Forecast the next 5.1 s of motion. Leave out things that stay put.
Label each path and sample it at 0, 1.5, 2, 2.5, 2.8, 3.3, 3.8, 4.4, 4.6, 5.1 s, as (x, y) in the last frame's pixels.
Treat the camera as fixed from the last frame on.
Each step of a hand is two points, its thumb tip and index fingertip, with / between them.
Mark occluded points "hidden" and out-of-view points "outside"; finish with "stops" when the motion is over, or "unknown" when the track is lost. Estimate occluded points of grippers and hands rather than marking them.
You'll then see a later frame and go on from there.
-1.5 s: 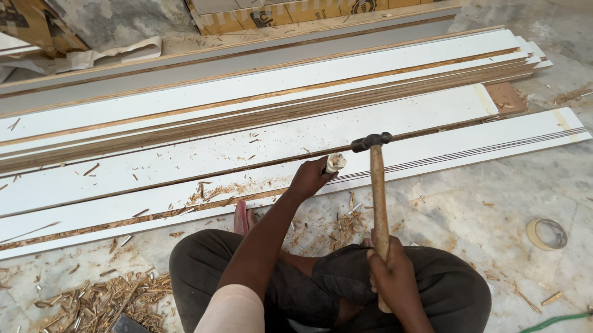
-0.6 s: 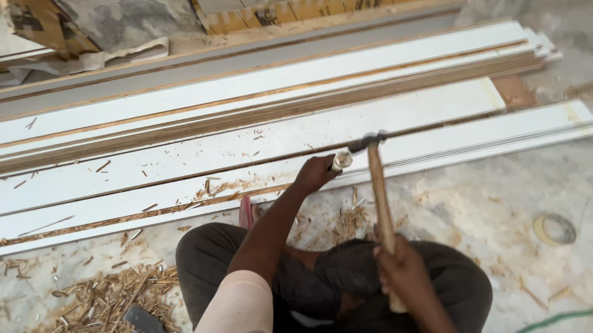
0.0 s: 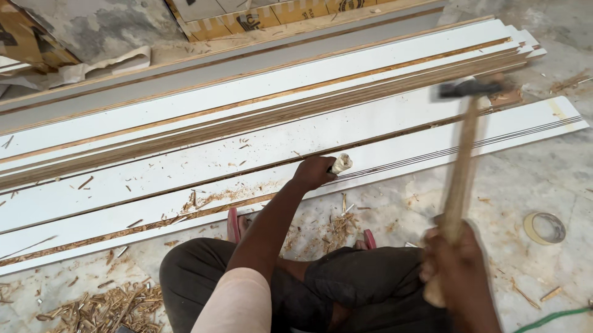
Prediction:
ball-peen hammer with wooden handle: (460, 180) (374, 213) (386, 214) (387, 207) (365, 217) (376, 218) (372, 220) (455, 177) (367, 216) (364, 218)
chisel with taped green handle: (335, 168) (293, 172) (320, 166) (321, 168) (326, 172) (332, 174) (320, 179) (327, 172) stops
left hand: (336, 178)/(333, 170) (295, 182)/(294, 172) (328, 175)/(325, 162) (328, 176)/(322, 165) (331, 180)/(327, 170) (332, 180)/(330, 173) (319, 186)/(316, 179) (330, 182)/(327, 172) (331, 185)/(327, 175) (329, 187)/(326, 177)
right hand: (427, 235)/(431, 228) (364, 242)/(364, 242) (373, 243)/(370, 243) (378, 245)/(379, 242) (363, 249)/(366, 244) (371, 245)/(373, 243) (369, 246)/(367, 244) (424, 221)/(427, 216) (365, 245)/(368, 242) (362, 244)/(364, 239)

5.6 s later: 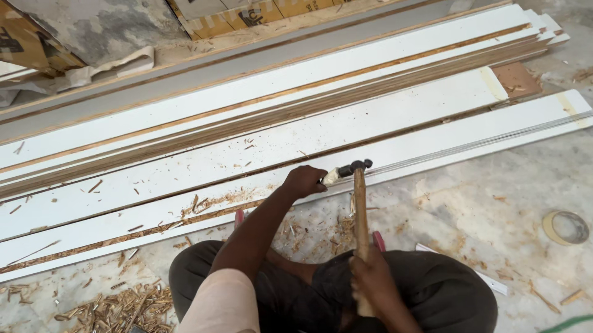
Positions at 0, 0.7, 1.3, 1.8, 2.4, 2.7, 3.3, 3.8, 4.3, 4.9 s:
ball-peen hammer with wooden handle: (361, 227) (386, 214) (410, 211) (395, 227) (402, 216) (346, 230) (369, 226) (395, 220) (384, 226) (431, 206)
chisel with taped green handle: (324, 179) (298, 180) (317, 175) (315, 179) (309, 179) (312, 181) (313, 179) (321, 179) (308, 177) (313, 176)
left hand: (326, 189)/(324, 179) (301, 189)/(298, 178) (323, 186)/(316, 178) (324, 188)/(318, 178) (320, 186)/(314, 179) (320, 190)/(314, 183) (321, 187)/(314, 180) (325, 188)/(321, 179) (312, 187)/(309, 177) (320, 186)/(312, 177)
right hand: (357, 256)/(362, 253) (377, 251)/(378, 246) (393, 248)/(395, 241) (381, 262)/(382, 258) (384, 268)/(387, 259) (346, 268)/(358, 258) (361, 272)/(364, 262) (376, 262)/(378, 255) (370, 263)/(373, 260) (399, 253)/(403, 244)

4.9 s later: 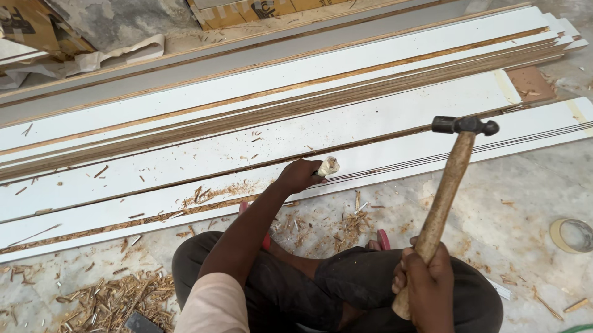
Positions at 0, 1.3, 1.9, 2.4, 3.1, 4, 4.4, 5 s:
ball-peen hammer with wooden handle: (440, 206) (352, 225) (359, 226) (353, 223) (385, 217) (369, 222) (408, 200) (405, 202)
chisel with taped green handle: (320, 172) (313, 177) (312, 180) (309, 179) (309, 182) (298, 168) (302, 173) (300, 176)
left hand: (326, 182)/(319, 174) (318, 187)/(314, 176) (315, 190)/(312, 180) (309, 191)/(308, 181) (308, 190)/(307, 183) (304, 178)/(300, 166) (305, 182)/(300, 174) (302, 186)/(297, 177)
right hand: (406, 252)/(410, 244) (343, 257)/(346, 254) (352, 256)/(354, 251) (346, 255)/(349, 253) (369, 246)/(373, 246) (358, 252)/(359, 251) (387, 246)/(388, 240) (383, 247)/(386, 242)

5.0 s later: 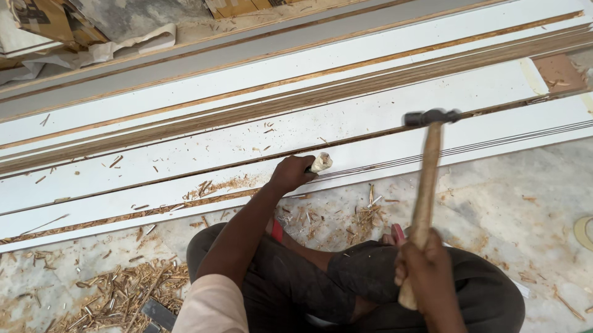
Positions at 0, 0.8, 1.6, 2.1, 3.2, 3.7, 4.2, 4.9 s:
ball-peen hammer with wooden handle: (424, 197) (388, 208) (347, 233) (386, 211) (426, 182) stops
chisel with taped green handle: (314, 167) (310, 168) (301, 177) (307, 169) (382, 186) hidden hidden (309, 133)
roll of cream masking tape: (586, 233) (586, 233) (586, 233) (586, 233) (586, 233) hidden hidden (381, 135)
left hand: (316, 177)/(311, 169) (311, 179)/(306, 170) (303, 185)/(299, 176) (306, 181)/(300, 172) (391, 192)/(388, 186) (373, 186)/(373, 172) (348, 187)/(353, 164) (314, 141)/(315, 131)
right hand: (399, 243)/(403, 238) (374, 245)/(378, 241) (341, 263)/(344, 260) (367, 249)/(370, 245) (517, 230)/(538, 223) unknown

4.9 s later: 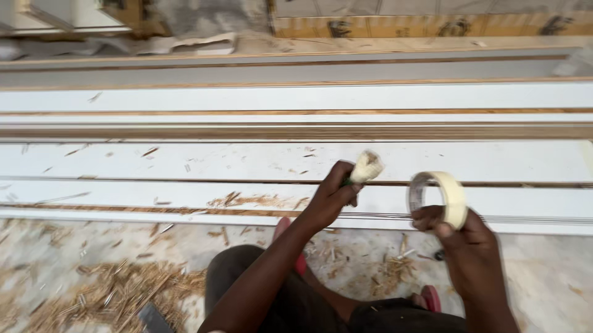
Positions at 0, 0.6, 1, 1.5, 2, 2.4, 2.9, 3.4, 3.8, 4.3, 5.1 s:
chisel with taped green handle: (354, 177) (355, 199) (365, 213) (367, 221) (368, 211) (374, 220) (363, 214) (368, 223) (361, 225) (347, 224) (355, 199)
roll of cream masking tape: (437, 202) (392, 210) (396, 212) (400, 219) (413, 244) (410, 236) (405, 230) (406, 234) (392, 227) (397, 214) (418, 235)
left hand: (358, 186)/(360, 176) (373, 214)/(372, 187) (375, 224)/(377, 205) (376, 234)/(378, 218) (378, 229)/(383, 200) (393, 243)/(392, 209) (384, 215)/(383, 209) (389, 229)/(381, 225) (396, 265)/(387, 246) (390, 240)/(379, 219) (381, 202)/(379, 194)
right hand: (435, 224)/(426, 213) (387, 241)/(388, 221) (381, 235)/(393, 223) (386, 233)/(398, 208) (412, 229)/(405, 234) (397, 226)/(398, 233) (394, 228)/(400, 225) (400, 238)/(395, 223) (400, 229)/(392, 215) (409, 218)/(415, 203) (413, 232)/(411, 231)

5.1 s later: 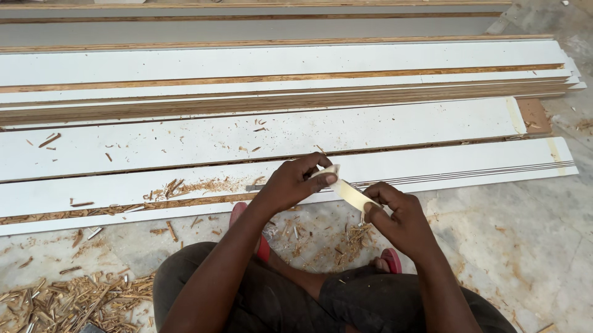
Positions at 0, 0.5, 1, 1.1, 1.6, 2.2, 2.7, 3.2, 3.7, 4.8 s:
chisel with taped green handle: (306, 178) (316, 193) (306, 202) (306, 209) (311, 179) (313, 166) (311, 185) (326, 193) (326, 201) (316, 167)
roll of cream masking tape: (372, 209) (366, 186) (338, 194) (345, 193) (358, 177) (349, 192) (340, 203) (343, 189) (366, 172) (347, 189)
left hand: (334, 179)/(330, 170) (347, 208)/(332, 187) (344, 234)/(342, 210) (343, 236)/(344, 212) (338, 187)/(329, 162) (326, 173)/(325, 150) (337, 196)/(331, 172) (344, 221)/(348, 195) (346, 218)/(337, 197) (318, 170)/(327, 151)
right hand: (367, 206)/(365, 205) (359, 204)/(365, 196) (357, 198)/(347, 187) (359, 189)/(351, 177) (374, 183)/(368, 177) (370, 193)/(361, 198) (346, 208)/(338, 201) (346, 186)/(340, 199) (370, 167)/(357, 168) (353, 214)/(338, 204)

